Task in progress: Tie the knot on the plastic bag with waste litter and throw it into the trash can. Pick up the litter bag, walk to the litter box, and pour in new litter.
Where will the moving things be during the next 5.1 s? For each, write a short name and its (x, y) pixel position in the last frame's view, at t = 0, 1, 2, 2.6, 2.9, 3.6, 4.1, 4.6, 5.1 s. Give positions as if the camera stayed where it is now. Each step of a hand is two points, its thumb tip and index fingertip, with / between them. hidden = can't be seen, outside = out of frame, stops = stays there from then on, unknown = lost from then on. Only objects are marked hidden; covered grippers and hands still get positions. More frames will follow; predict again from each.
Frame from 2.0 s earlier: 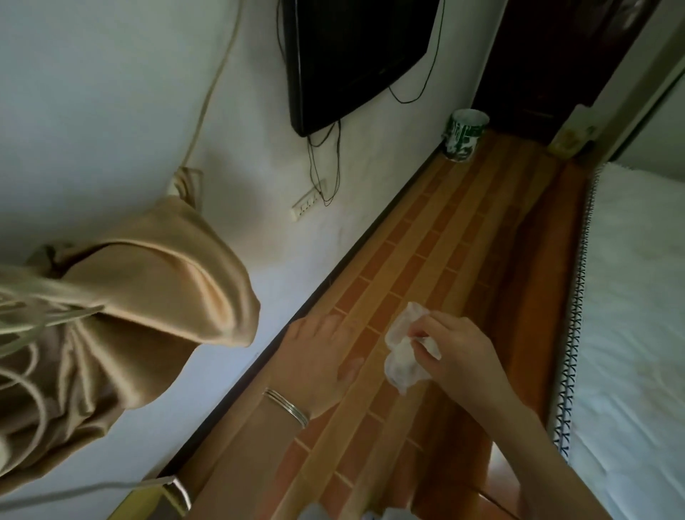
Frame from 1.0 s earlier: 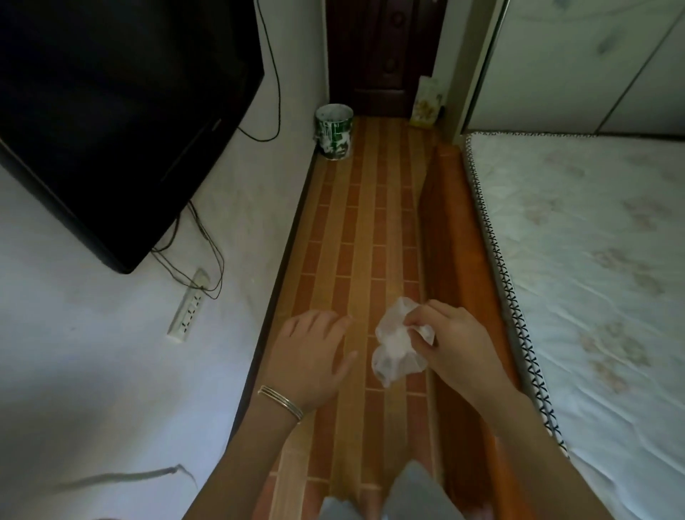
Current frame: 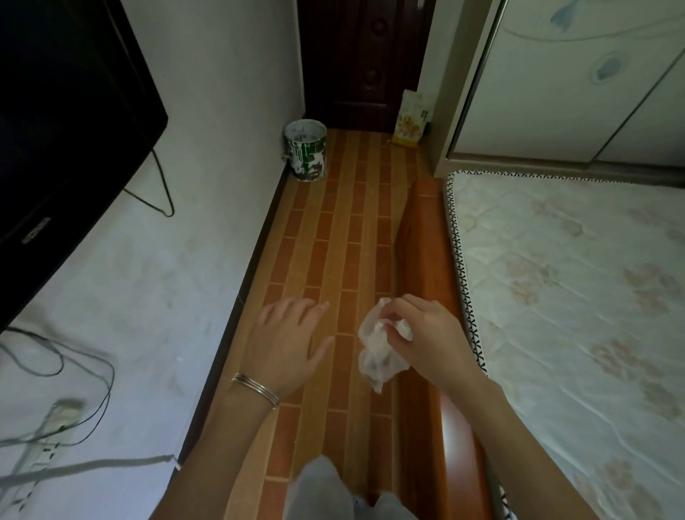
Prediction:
small translucent plastic bag: (381, 345) (365, 158) (366, 82) (326, 38) (323, 47) (308, 22) (300, 36) (298, 65) (298, 65)
left hand: (330, 336)/(325, 303) (336, 153)/(336, 141) (340, 78)/(335, 79) (310, 44)/(307, 48) (304, 49)/(301, 50) (296, 36)/(293, 31) (290, 38)/(288, 41) (291, 70)/(288, 67) (292, 68)/(289, 65)
right hand: (388, 328)/(384, 319) (373, 145)/(370, 139) (365, 71)/(363, 68) (330, 40)/(328, 37) (323, 38)/(320, 37) (310, 22)/(308, 19) (301, 33)/(299, 33) (297, 61)/(296, 62) (303, 65)/(302, 62)

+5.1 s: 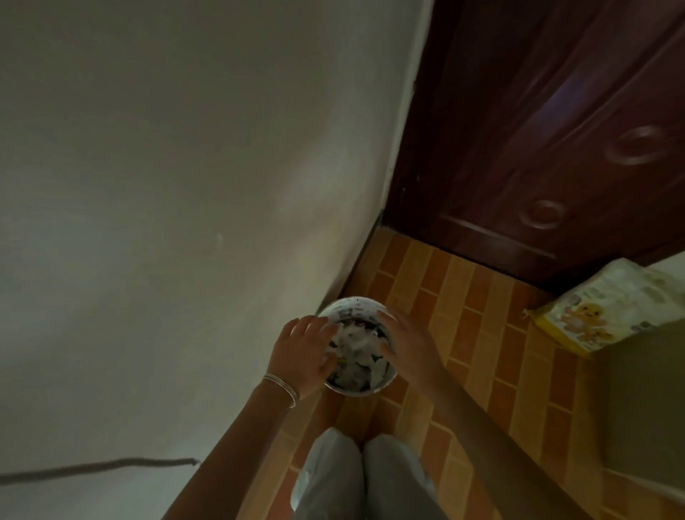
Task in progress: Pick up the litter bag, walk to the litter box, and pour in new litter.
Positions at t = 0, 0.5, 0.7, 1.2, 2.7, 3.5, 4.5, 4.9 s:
yellow and white cat litter bag: (608, 307) (608, 307) (608, 307) (608, 307) (608, 307) (609, 308) (672, 320) outside
left hand: (331, 366)/(330, 335) (417, 330)/(420, 292) (463, 346)/(472, 307) (626, 356)/(643, 318) outside (638, 280)/(647, 261) outside outside
right hand: (375, 339)/(376, 309) (465, 345)/(478, 294) (515, 374)/(541, 322) (681, 407)/outside outside (659, 306)/outside outside outside

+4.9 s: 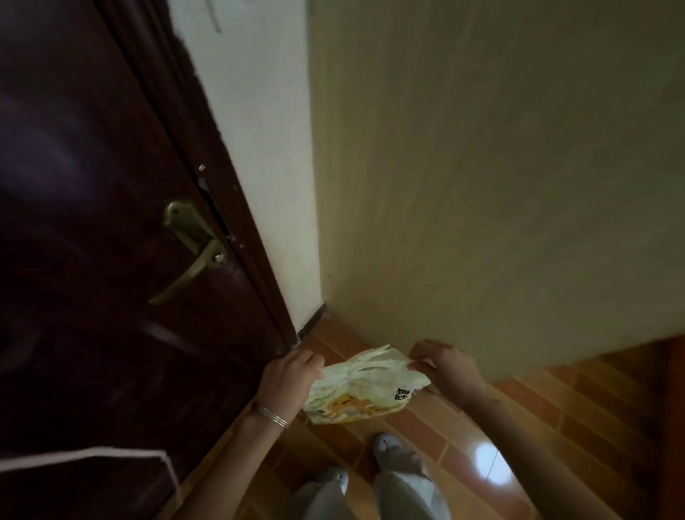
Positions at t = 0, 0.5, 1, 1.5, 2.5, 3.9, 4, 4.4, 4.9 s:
yellow and white cat litter bag: (362, 388) (433, 434) outside outside outside hidden hidden hidden hidden
left hand: (319, 397)/(313, 384) (410, 419)/(411, 414) outside outside unknown
right hand: (408, 363)/(409, 356) (533, 496)/(550, 497) outside unknown

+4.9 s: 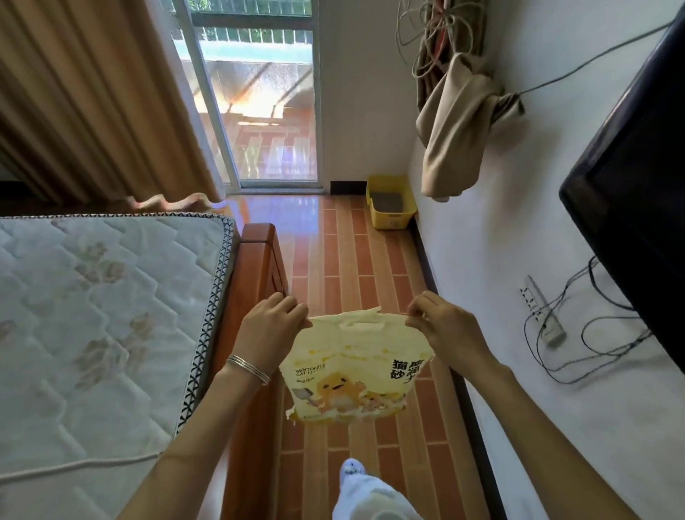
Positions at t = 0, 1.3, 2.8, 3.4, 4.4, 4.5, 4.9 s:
yellow and white cat litter bag: (352, 367) (321, 190) (328, 119) (333, 112) (344, 122) (345, 130) (349, 163)
left hand: (303, 330)/(295, 325) (291, 159)/(287, 149) (312, 91)/(311, 84) (323, 84)/(321, 80) (336, 96)/(338, 89) (338, 105)/(340, 98) (345, 140)/(346, 136)
right hand: (405, 320)/(414, 318) (347, 156)/(351, 154) (346, 95)/(347, 92) (349, 91)/(350, 91) (354, 108)/(354, 105) (354, 116)/(354, 114) (356, 152)/(355, 152)

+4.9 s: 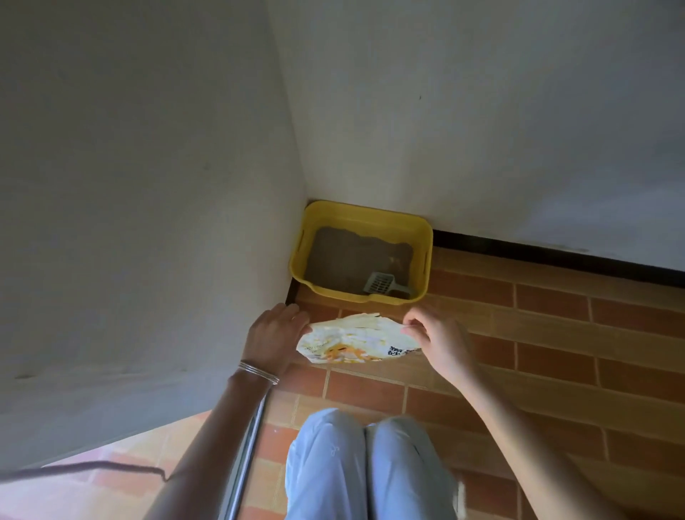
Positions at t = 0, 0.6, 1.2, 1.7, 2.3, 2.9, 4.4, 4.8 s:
yellow and white cat litter bag: (356, 339) (352, 314) (355, 308) (355, 308) (359, 285) (357, 279) (346, 304) (346, 306)
left hand: (301, 340)/(297, 335) (316, 284)/(310, 289) (314, 287)/(292, 262) (330, 355)/(325, 333) (336, 355)/(319, 331) (333, 342)/(320, 331) (319, 323)/(312, 325) (317, 330)/(309, 330)
right hand: (405, 326)/(409, 328) (382, 289)/(386, 288) (397, 307)/(407, 284) (381, 356)/(386, 338) (369, 353)/(385, 328) (374, 343)/(378, 325) (372, 333)/(370, 330) (373, 337)/(372, 334)

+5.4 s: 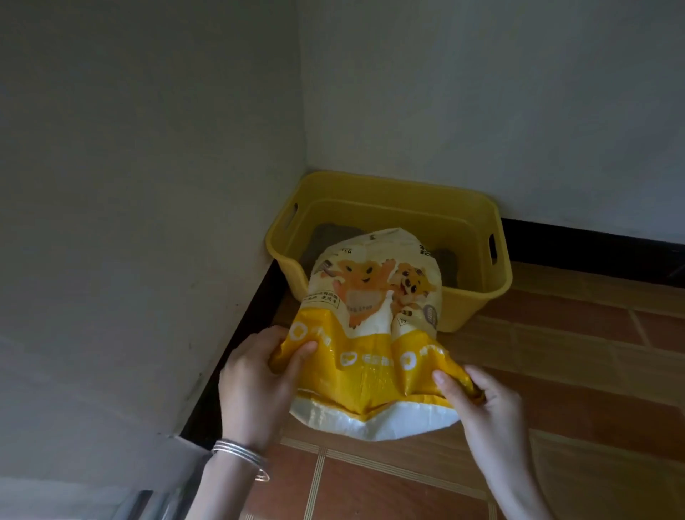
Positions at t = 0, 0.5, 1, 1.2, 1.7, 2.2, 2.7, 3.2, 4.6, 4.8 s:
yellow and white cat litter bag: (369, 327) (368, 337) (368, 342) (365, 346) (365, 346) (366, 339) (363, 327) (368, 295) (357, 312) (356, 312)
left hand: (317, 344)/(300, 346) (309, 416)/(298, 410) (317, 418)/(305, 355) (318, 363)/(321, 317) (353, 220)/(351, 197) (358, 220)/(359, 219) (333, 205)/(337, 196) (341, 152)/(333, 156) (303, 202)/(297, 177) (293, 193)/(285, 184)
right hand: (434, 380)/(434, 389) (413, 442)/(412, 430) (425, 443)/(424, 399) (435, 355)/(432, 329) (424, 228)/(425, 208) (414, 230)/(411, 233) (419, 211)/(421, 213) (443, 162)/(444, 180) (431, 203)/(436, 191) (431, 180)/(434, 189)

